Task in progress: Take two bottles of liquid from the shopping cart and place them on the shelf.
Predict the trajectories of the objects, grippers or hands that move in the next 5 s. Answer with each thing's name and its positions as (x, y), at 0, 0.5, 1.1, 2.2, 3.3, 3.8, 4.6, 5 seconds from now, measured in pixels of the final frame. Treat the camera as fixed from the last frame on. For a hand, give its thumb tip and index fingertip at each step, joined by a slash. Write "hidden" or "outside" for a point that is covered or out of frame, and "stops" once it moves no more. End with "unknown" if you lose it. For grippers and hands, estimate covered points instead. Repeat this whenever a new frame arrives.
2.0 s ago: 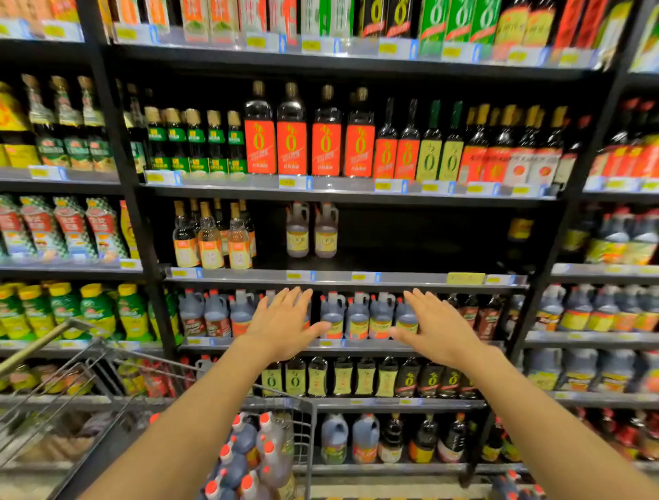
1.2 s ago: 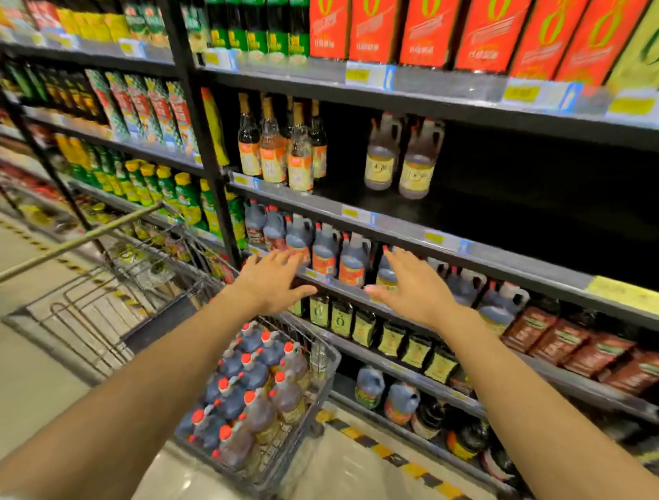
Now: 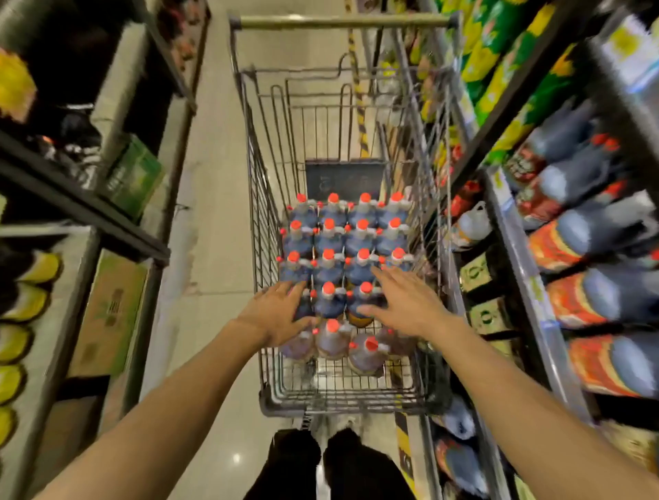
pale rice vinegar jug with yellow label: (298, 345) (301, 342) (300, 343) (300, 309) hidden outside outside outside
pale rice vinegar jug with yellow label: (332, 339) (332, 339) (326, 338) (436, 338) hidden hidden hidden outside
left hand: (316, 318)/(301, 277) (297, 340)/(300, 325) (299, 340)/(304, 336) (358, 257)/(360, 206) unknown
right hand: (357, 305)/(372, 262) (333, 343)/(335, 320) (330, 337)/(332, 327) (455, 277)/(478, 291) unknown

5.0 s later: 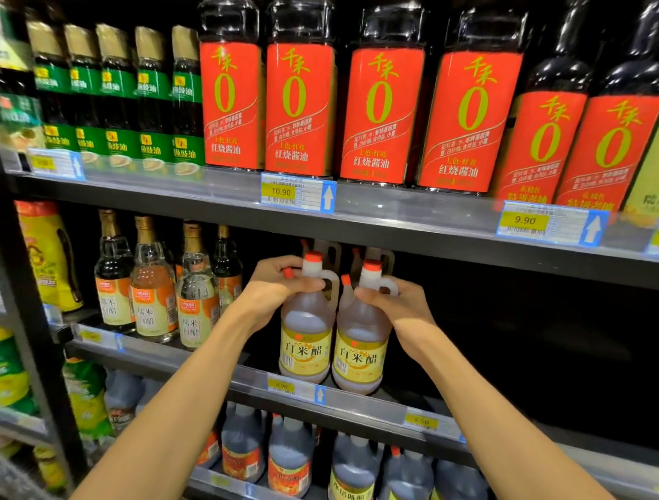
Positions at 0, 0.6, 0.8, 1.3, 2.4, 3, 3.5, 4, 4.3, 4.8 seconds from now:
pale rice vinegar jug with yellow label: (308, 325) (307, 323) (307, 320) (310, 316) (312, 299) stops
pale rice vinegar jug with yellow label: (362, 333) (362, 331) (363, 329) (363, 326) (367, 310) (368, 311) (366, 312) (367, 313) (365, 312) (371, 312)
left hand: (324, 286)/(320, 270) (319, 308)/(301, 283) (324, 340)/(302, 308) (326, 338)/(309, 309) (325, 320)/(312, 293) (328, 327)/(305, 300) (325, 327)/(301, 301) (327, 329)/(303, 303) (324, 339)/(298, 310) (283, 412)/(231, 373)
right hand: (355, 293)/(361, 294) (359, 323)/(373, 300) (342, 343)/(364, 317) (342, 345)/(364, 315) (346, 327)/(374, 304) (343, 339)/(373, 312) (344, 338)/(371, 311) (344, 339)/(374, 317) (348, 346)/(375, 323) (333, 414)/(345, 363)

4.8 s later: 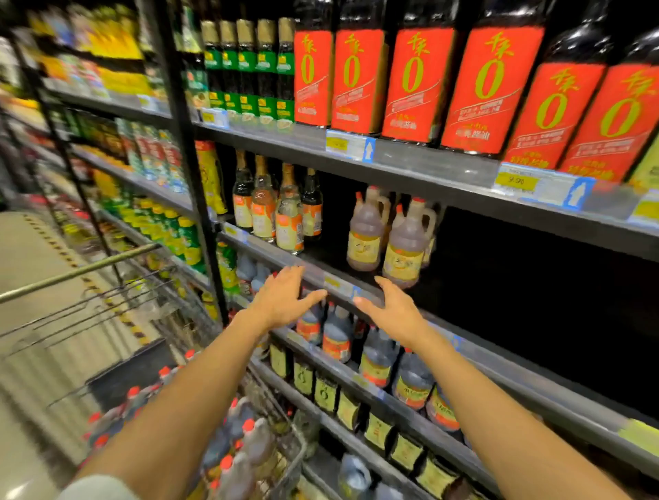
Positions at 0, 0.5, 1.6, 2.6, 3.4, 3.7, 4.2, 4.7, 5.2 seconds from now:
pale rice vinegar jug with yellow label: (236, 478) (236, 478) (237, 480) outside outside (184, 479) (169, 405) (282, 330) (344, 285)
pale rice vinegar jug with yellow label: (258, 445) (258, 445) (252, 447) (231, 483) (233, 476) (222, 444) (232, 389) (340, 344) (390, 299)
left hand: (323, 289)/(300, 263) (174, 386)/(148, 357) (238, 479)/(231, 471) outside outside (204, 479)/(173, 473) (188, 402)/(171, 381) (301, 331)/(291, 307) (357, 276)/(354, 271)
right hand: (352, 298)/(375, 277) (223, 366)/(240, 322) (254, 446)/(245, 439) (242, 498)/(223, 470) outside/(225, 474) (220, 459)/(218, 433) (213, 410)/(232, 368) (326, 340)/(350, 313) (377, 282)/(384, 274)

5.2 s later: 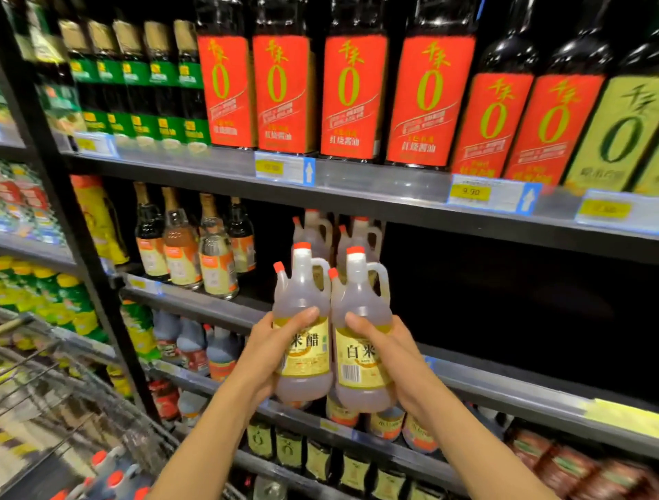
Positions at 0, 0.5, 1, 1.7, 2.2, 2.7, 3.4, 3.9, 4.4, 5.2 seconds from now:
pale rice vinegar jug with yellow label: (303, 330) (290, 286) (294, 266) (296, 273) (293, 273) (295, 274) stops
pale rice vinegar jug with yellow label: (361, 336) (348, 298) (343, 277) (342, 282) (350, 285) (349, 285) (351, 285) (349, 285) (350, 291) (350, 291)
left hand: (318, 317)/(309, 309) (305, 275)/(300, 273) (305, 260)/(301, 251) (307, 288)/(298, 262) (304, 302)/(291, 272) (308, 304)/(292, 273) (307, 308)/(289, 279) (298, 318)/(263, 287) (153, 438)/(114, 413) outside
right hand: (344, 322)/(349, 309) (335, 280)/(342, 284) (326, 265)/(353, 260) (323, 294)/(356, 273) (331, 315)/(359, 287) (336, 316)/(357, 289) (330, 318)/(362, 293) (330, 320)/(355, 300) (225, 421)/(231, 376) outside

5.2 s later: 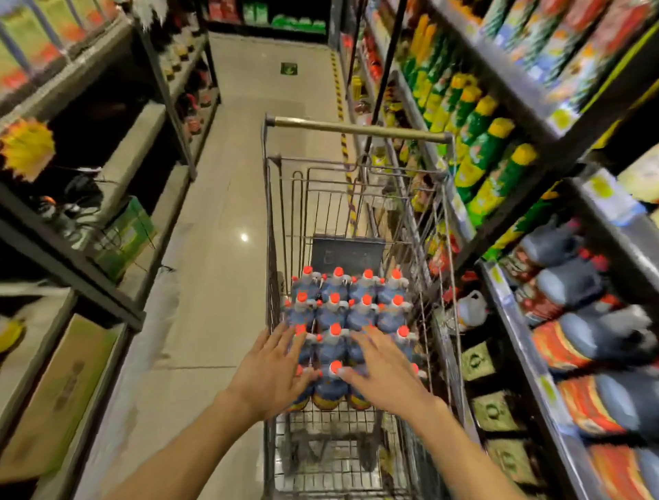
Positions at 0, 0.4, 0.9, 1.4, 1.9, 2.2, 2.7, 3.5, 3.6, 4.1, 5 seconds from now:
dark vinegar jug with red-yellow label: (300, 390) (300, 390) (305, 398) (335, 425) (328, 422) (328, 417) (344, 405) (511, 483) outside hidden hidden
dark vinegar jug with red-yellow label: (331, 386) (331, 386) (334, 404) (371, 423) (371, 427) (369, 426) (388, 413) outside outside hidden hidden
left hand: (317, 366)/(302, 323) (317, 379)/(306, 344) (304, 404)/(316, 394) (338, 428)/(345, 404) (345, 442)/(329, 410) (345, 430)/(329, 407) (361, 403)/(346, 380) outside/(601, 472) outside unknown
right hand: (338, 364)/(351, 325) (326, 386)/(325, 366) (349, 410)/(338, 399) (371, 429)/(368, 405) (365, 444)/(368, 409) (363, 437)/(367, 409) (387, 407)/(387, 387) outside outside unknown

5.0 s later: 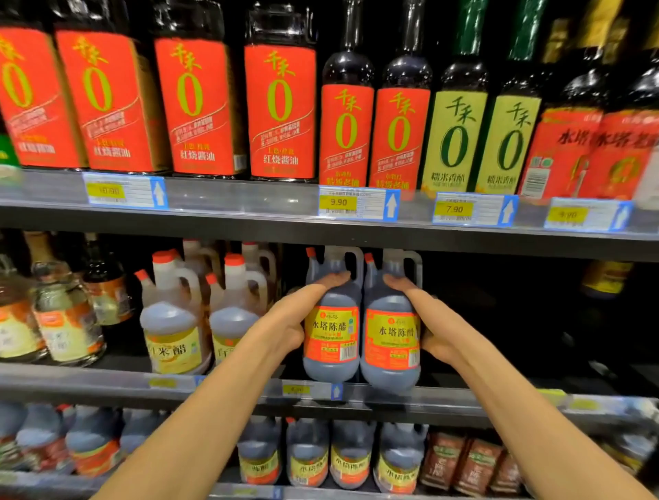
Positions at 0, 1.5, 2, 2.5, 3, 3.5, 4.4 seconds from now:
dark vinegar jug with red-yellow label: (333, 320) (326, 309) (318, 289) (315, 280) (312, 279) (312, 278) (306, 276)
dark vinegar jug with red-yellow label: (391, 326) (376, 316) (363, 294) (355, 285) (353, 284) stops
left hand: (353, 279)/(349, 290) (340, 302)/(318, 303) (331, 283)/(313, 288) (326, 271)/(306, 275) (326, 274)/(293, 278) (327, 291)/(291, 289) (322, 289)/(286, 290)
right hand: (379, 283)/(371, 293) (376, 306)/(377, 299) (360, 284)/(360, 281) (352, 276)/(360, 280) (351, 277)/(362, 280) (348, 277)/(361, 280) (343, 280)/(361, 281)

